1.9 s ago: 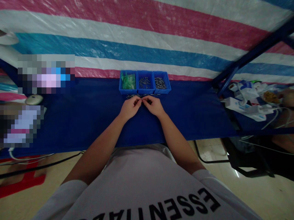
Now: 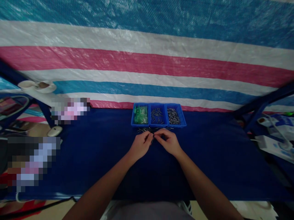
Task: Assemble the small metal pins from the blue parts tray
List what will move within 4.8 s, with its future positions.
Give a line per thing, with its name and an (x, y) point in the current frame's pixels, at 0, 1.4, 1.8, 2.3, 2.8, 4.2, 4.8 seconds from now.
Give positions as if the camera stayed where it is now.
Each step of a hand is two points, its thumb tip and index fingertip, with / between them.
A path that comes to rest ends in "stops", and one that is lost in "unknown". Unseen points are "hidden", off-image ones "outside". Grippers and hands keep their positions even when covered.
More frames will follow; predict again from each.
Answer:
left hand: (152, 134)/(151, 141) (153, 134)/(153, 137) (152, 135)/(154, 133) (152, 134)/(153, 137) (152, 134)/(152, 138) (152, 134)/(151, 141) (153, 135)/(150, 142)

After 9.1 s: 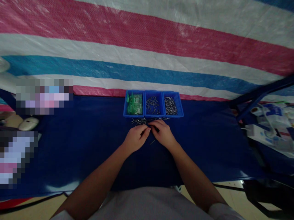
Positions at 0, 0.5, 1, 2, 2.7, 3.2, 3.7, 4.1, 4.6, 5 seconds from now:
left hand: (149, 129)/(147, 134) (149, 129)/(148, 134) (149, 129)/(149, 129) stops
right hand: (152, 126)/(147, 125) (154, 126)/(148, 126) (152, 127)/(151, 127) (152, 129)/(153, 129) (151, 128)/(151, 128) stops

